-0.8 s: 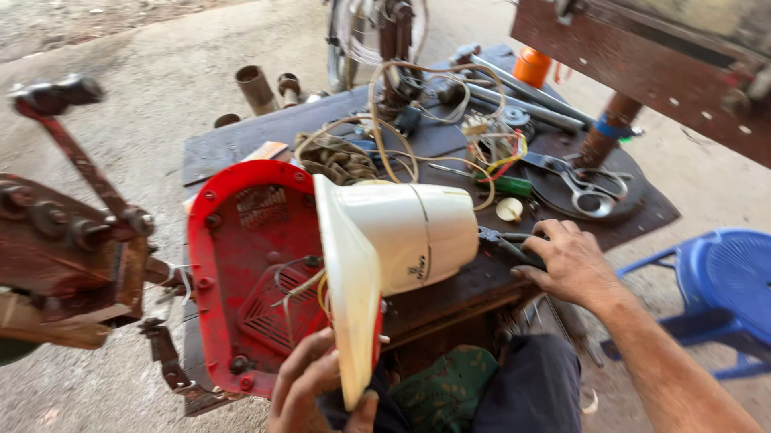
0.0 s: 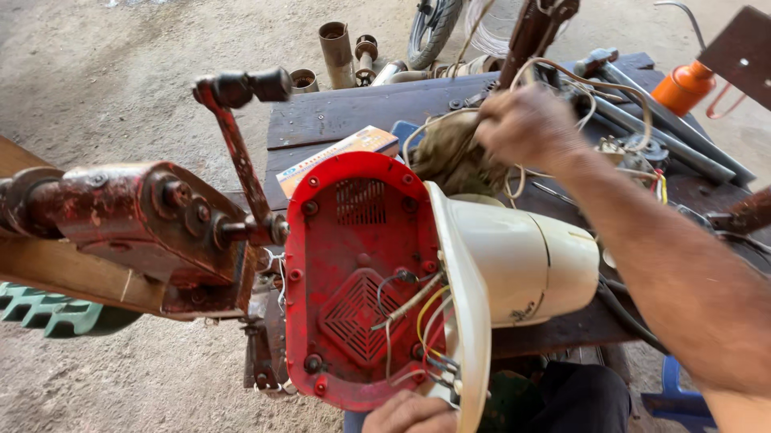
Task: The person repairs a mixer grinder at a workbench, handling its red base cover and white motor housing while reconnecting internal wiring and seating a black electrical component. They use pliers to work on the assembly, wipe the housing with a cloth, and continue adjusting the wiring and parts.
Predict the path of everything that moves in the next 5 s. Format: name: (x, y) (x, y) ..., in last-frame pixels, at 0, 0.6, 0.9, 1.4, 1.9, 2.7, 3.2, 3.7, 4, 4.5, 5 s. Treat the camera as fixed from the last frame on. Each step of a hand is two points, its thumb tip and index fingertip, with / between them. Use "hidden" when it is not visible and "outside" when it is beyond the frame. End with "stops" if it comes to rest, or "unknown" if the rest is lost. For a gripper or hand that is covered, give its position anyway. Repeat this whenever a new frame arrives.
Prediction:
red plastic base cover: (359, 279) (359, 279) (359, 279) (359, 279) (359, 279) (359, 279) (359, 279) (358, 265) (365, 256) (366, 257) (427, 273)
white motor housing: (506, 274) (489, 283) (491, 289) (487, 287) (489, 288) (483, 283) (491, 283) (504, 272) (508, 281) (529, 298) (543, 328)
dirty olive cloth: (460, 154) (472, 382) (458, 400) (449, 406) (453, 381) (500, 393) (619, 163) (625, 160) stops
small black wired electrical component: (407, 278) (407, 278) (407, 278) (407, 278) (407, 278) (407, 278) (407, 278) (407, 278) (407, 278) (429, 247) (507, 265)
left hand: (445, 421)/(448, 399) (439, 428)/(434, 393) (447, 429)/(442, 391) (434, 425)/(424, 390) (441, 428)/(429, 389) (431, 431)/(418, 406) (327, 410)/(311, 395) (332, 390)/(270, 376) (381, 385)/(371, 359) (384, 394)/(336, 337) (364, 387)/(343, 299)
right hand: (478, 124)/(476, 116) (477, 408)/(486, 374) (473, 405)/(475, 382) (470, 429)/(461, 397) (463, 419)/(457, 386) (580, 412)/(560, 382) (666, 211)/(694, 179) (467, 416)/(446, 395) (511, 423)/(497, 412) (592, 400)/(599, 421) (508, 424)/outside

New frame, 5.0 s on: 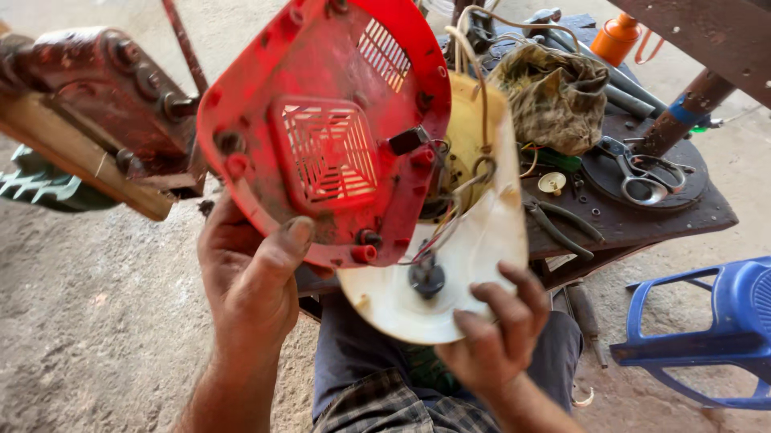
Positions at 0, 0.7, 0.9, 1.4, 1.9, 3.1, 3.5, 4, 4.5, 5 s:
white motor housing: (464, 223) (406, 248) stops
small black wired electrical component: (407, 141) (390, 145) (385, 137) (388, 137) (401, 136) (403, 149) (406, 149) (410, 153) (413, 153) (417, 151)
left hand: (291, 226)/(278, 170) (289, 244)/(223, 196) (249, 232)/(184, 191) (364, 128)/(389, 73) (395, 146)/(423, 115) (395, 141)/(399, 131) (403, 136)/(405, 128) (406, 135)/(414, 128) (402, 133)/(410, 124) (415, 176)/(443, 152)
right hand: (434, 300)/(463, 312) (468, 268)/(487, 247) (480, 175)/(488, 148) (406, 187)/(394, 161) (421, 166)/(421, 145) (425, 149)/(427, 130) (424, 159)/(427, 138) (434, 151)/(444, 141) (437, 154)/(449, 144) (436, 168)/(461, 129)

